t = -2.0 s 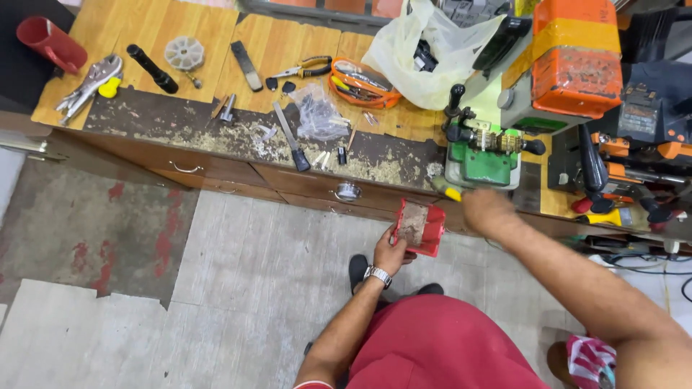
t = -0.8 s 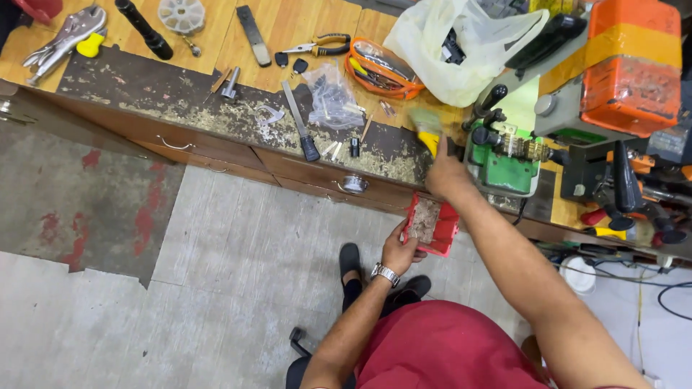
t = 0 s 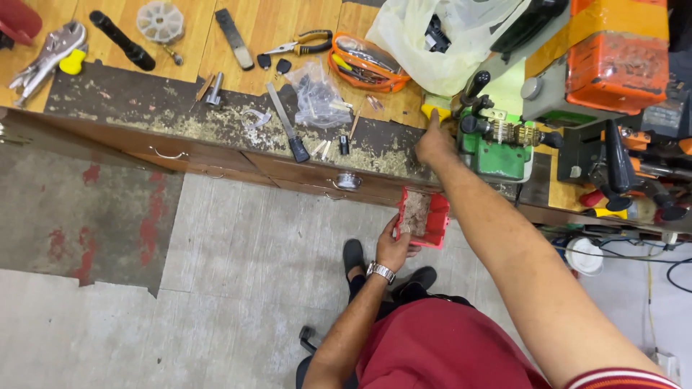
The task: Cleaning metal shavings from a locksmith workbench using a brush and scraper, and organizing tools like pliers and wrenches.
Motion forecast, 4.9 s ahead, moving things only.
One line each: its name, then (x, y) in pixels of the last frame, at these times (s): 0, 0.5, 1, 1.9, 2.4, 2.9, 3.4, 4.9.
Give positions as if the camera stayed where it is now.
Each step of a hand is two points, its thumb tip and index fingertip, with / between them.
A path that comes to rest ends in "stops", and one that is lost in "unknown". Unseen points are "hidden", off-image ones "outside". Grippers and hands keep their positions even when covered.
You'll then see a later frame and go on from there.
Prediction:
red plastic bin with shavings: (423, 217) (425, 217) (431, 218) (433, 219) (431, 222) (438, 217) (437, 220) (374, 206)
yellow-handled paintbrush: (436, 109) (446, 136) (448, 141) (445, 154) (439, 148) (440, 153) (449, 187) (406, 165)
left hand: (408, 235)/(398, 213) (409, 234)/(400, 211) (416, 235)/(407, 213) (419, 233)/(409, 214) (421, 234)/(409, 214) (424, 232)/(413, 212) (423, 235)/(414, 214) (361, 225)/(348, 206)
right hand: (420, 144)/(436, 110) (431, 169)/(445, 146) (445, 174)/(450, 149) (448, 181)/(445, 165) (432, 175)/(435, 165) (451, 184)/(455, 179) (467, 207)/(475, 209) (422, 175)/(433, 168)

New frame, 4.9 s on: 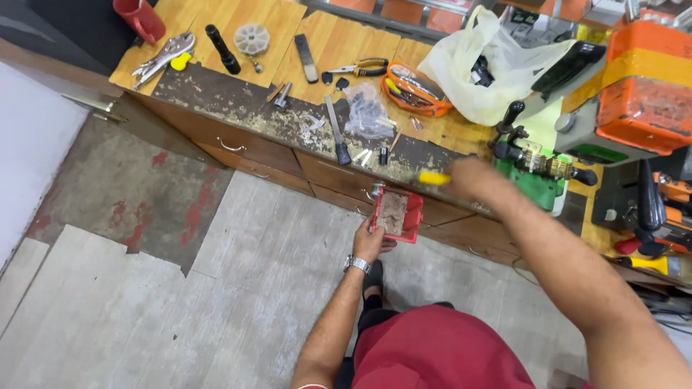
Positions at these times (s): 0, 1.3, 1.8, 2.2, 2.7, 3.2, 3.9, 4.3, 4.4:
red plastic bin with shavings: (397, 215) (404, 245) (440, 271) (440, 274) (471, 266) (395, 233) (370, 210) (378, 207) (378, 209)
yellow-handled paintbrush: (430, 177) (504, 225) (619, 300) outside outside (553, 259) (453, 202) (420, 164) (403, 192)
left hand: (382, 229)/(373, 212) (390, 259)/(380, 242) (433, 295)/(416, 272) (433, 303)/(428, 289) (455, 285)/(455, 270) (376, 249)/(378, 236) (356, 225)/(347, 208) (364, 221)/(354, 205) (364, 221)/(355, 205)
right hand: (444, 187)/(455, 183) (501, 264)/(504, 268) (598, 332)/(599, 355) outside (664, 310)/(646, 297) (558, 209)/(559, 183) (461, 240)/(469, 210) (422, 192)/(425, 176) (416, 213)/(417, 199)

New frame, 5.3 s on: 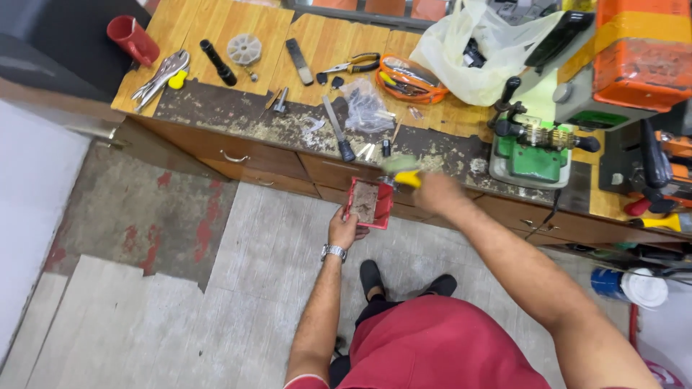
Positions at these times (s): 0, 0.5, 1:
red plastic bin with shavings: (369, 203) (370, 219) (427, 220)
yellow-handled paintbrush: (405, 174) (421, 182) (479, 148)
left hand: (357, 218)/(348, 205) (358, 235)/(347, 219) (412, 234)/(404, 216)
right hand: (413, 203)/(414, 190) (436, 208)/(435, 192) (480, 178)/(481, 158)

